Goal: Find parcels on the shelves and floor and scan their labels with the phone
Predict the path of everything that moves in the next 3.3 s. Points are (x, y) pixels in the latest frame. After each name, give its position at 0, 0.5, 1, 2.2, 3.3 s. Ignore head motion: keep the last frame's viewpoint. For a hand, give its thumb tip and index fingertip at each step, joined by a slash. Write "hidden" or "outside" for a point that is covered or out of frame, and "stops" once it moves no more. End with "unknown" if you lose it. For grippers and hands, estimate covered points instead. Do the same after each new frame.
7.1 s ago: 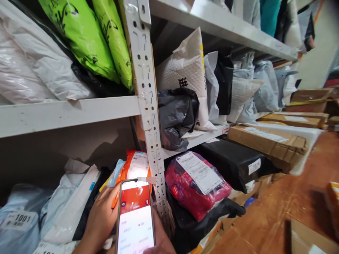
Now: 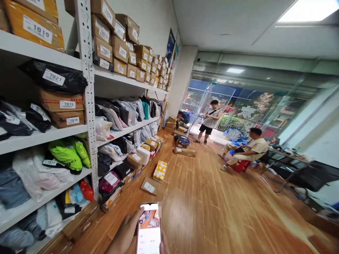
smartphone: (149, 230) (161, 240) (190, 243) (199, 240) (202, 246)
left hand: (143, 207)/(145, 220) (159, 214)/(154, 233) outside/(190, 229) outside/(183, 225) outside/(182, 229)

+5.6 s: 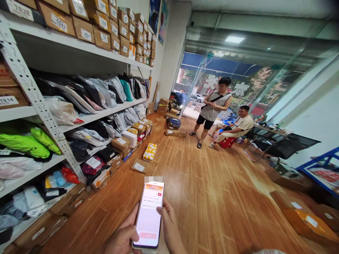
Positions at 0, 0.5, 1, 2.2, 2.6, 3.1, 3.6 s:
smartphone: (149, 214) (148, 214) (149, 213) (150, 211) (149, 210) (153, 207) (181, 206)
left hand: (139, 236)/(141, 201) (139, 236)/(143, 201) (140, 234)/(141, 200) (140, 231)/(142, 198) (140, 230)/(142, 198) (143, 229)/(147, 197) (176, 222)/(170, 196)

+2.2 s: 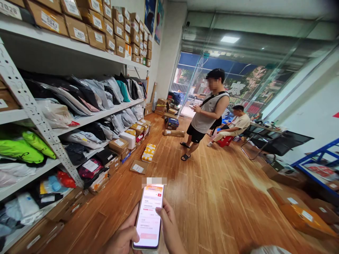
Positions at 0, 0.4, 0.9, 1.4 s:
smartphone: (149, 216) (148, 215) (152, 211) (181, 210)
left hand: (139, 238)/(141, 202) (139, 237)/(140, 203) (142, 235)/(146, 201) (176, 226)/(169, 198)
right hand: (155, 208)/(153, 201) (155, 208)/(152, 200) (158, 204)/(155, 196) (188, 202)/(182, 196)

